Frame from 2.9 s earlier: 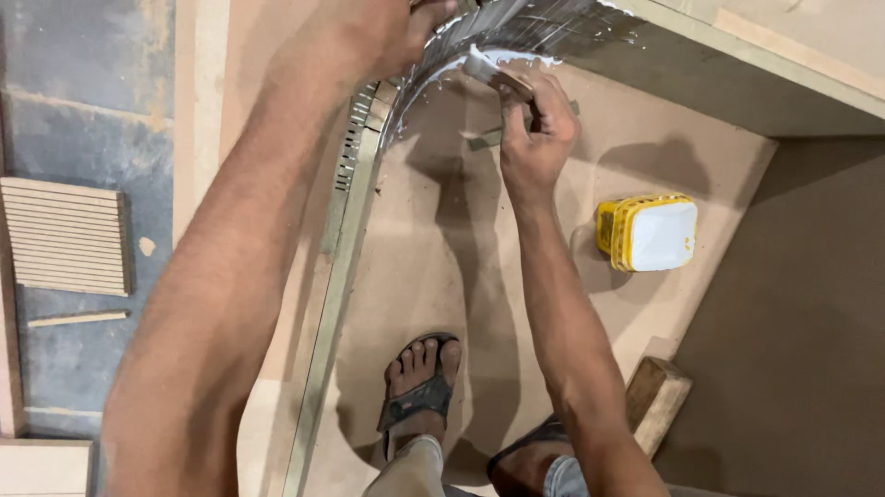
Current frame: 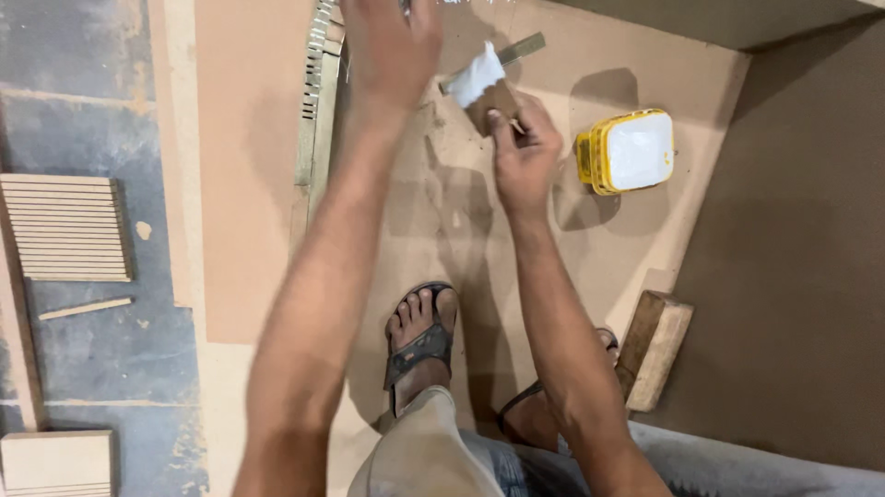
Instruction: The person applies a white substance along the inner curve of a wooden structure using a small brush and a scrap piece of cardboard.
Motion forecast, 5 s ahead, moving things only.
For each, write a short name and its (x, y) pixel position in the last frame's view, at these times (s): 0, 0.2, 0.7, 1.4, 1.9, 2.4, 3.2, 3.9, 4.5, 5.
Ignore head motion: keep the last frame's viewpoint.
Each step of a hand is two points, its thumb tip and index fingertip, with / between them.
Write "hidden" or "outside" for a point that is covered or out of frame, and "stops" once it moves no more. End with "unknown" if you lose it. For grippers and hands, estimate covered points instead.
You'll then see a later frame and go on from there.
glue-coated cardboard scrap: (483, 88) (514, 101) (510, 99) (708, 172) (705, 190) (710, 177) (678, 177) hidden hidden (646, 125)
thin greenish wooden strip: (509, 54) (509, 54) (509, 54) (509, 54) (505, 73) (509, 84) (548, 105) (559, 101) (505, 36) outside
right hand: (492, 115)/(495, 96) (521, 117)/(522, 105) (530, 111)/(528, 95) (733, 181)/(751, 156) (728, 194)/(739, 173) (737, 177)/(745, 155) (708, 170)/(703, 160) (627, 77)/(625, 72) outside outside

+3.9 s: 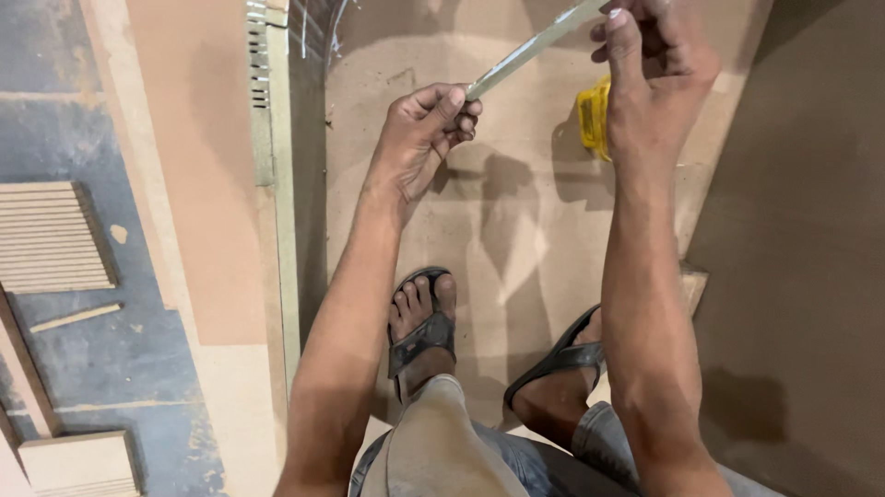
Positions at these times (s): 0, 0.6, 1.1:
thin greenish wooden strip: (536, 46) outside outside
left hand: (458, 94)/(470, 94) (416, 15)/(437, 37) outside
right hand: (616, 8)/(614, 2) outside outside

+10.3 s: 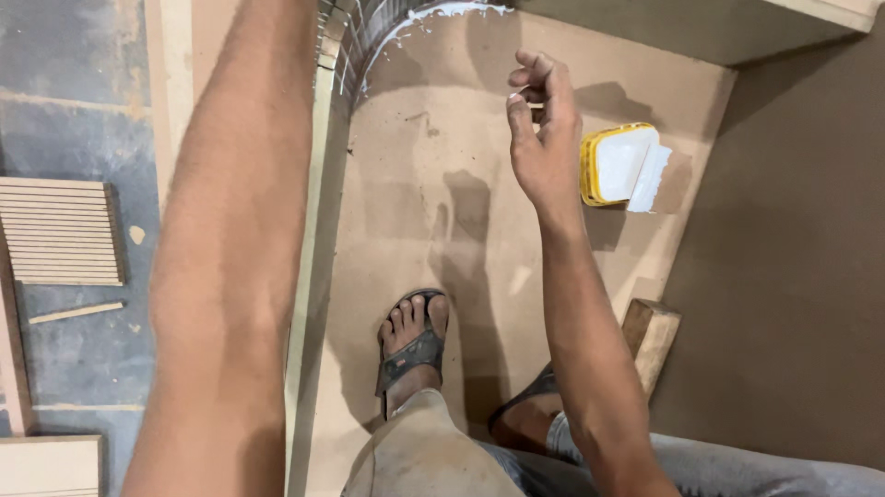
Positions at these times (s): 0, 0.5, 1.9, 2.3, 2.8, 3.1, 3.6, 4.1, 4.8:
glue-coated cardboard scrap: (660, 181) (660, 181) (660, 181) (660, 181) (652, 178) (746, 166) (495, 15) outside (472, 21)
right hand: (515, 97)/(522, 58) (528, 129)/(527, 55) (491, 166)/(463, 112) (562, 114)/(528, 79) (675, 189)/(673, 179) (724, 192)/(739, 181) (493, 48)/(493, 71) (479, 25)/(492, 7) (465, 59)/(466, 67)

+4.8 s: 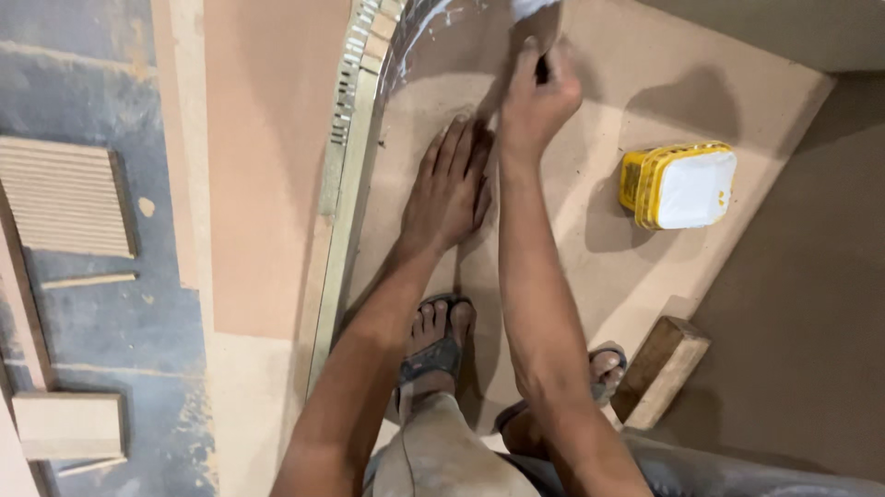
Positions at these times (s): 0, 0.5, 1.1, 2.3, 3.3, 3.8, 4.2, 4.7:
glue-coated cardboard scrap: (536, 19) (497, 40) (433, 19) (445, 24) (446, 64) (474, 95) (461, 96) (414, 59)
right hand: (521, 61)/(520, 68) (492, 83)/(486, 58) (430, 70)/(428, 43) (458, 41)/(463, 14) (473, 87)/(477, 74) (517, 105)/(518, 100) (488, 111)/(491, 97) (383, 95)/(393, 53)

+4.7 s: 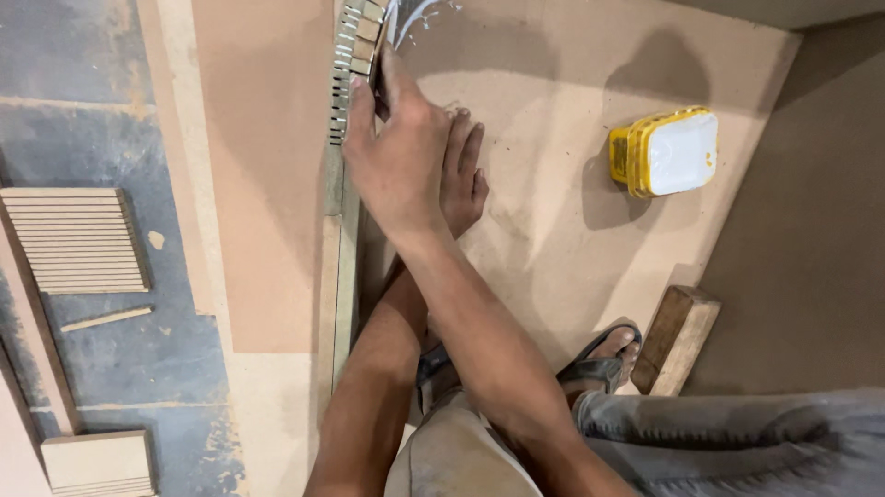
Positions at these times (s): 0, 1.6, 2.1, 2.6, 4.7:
glue-coated cardboard scrap: (389, 34) hidden hidden (523, 5) hidden

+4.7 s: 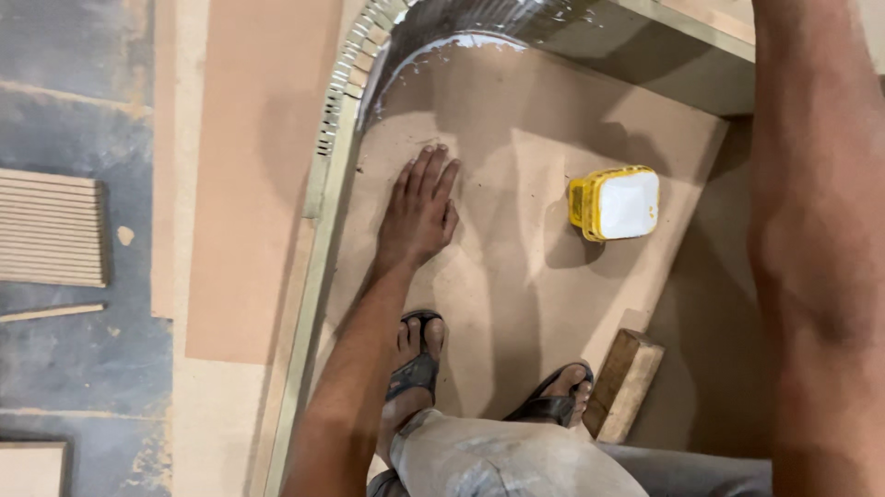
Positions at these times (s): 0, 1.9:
left hand: (450, 204)/(454, 160) (470, 190)/(471, 148)

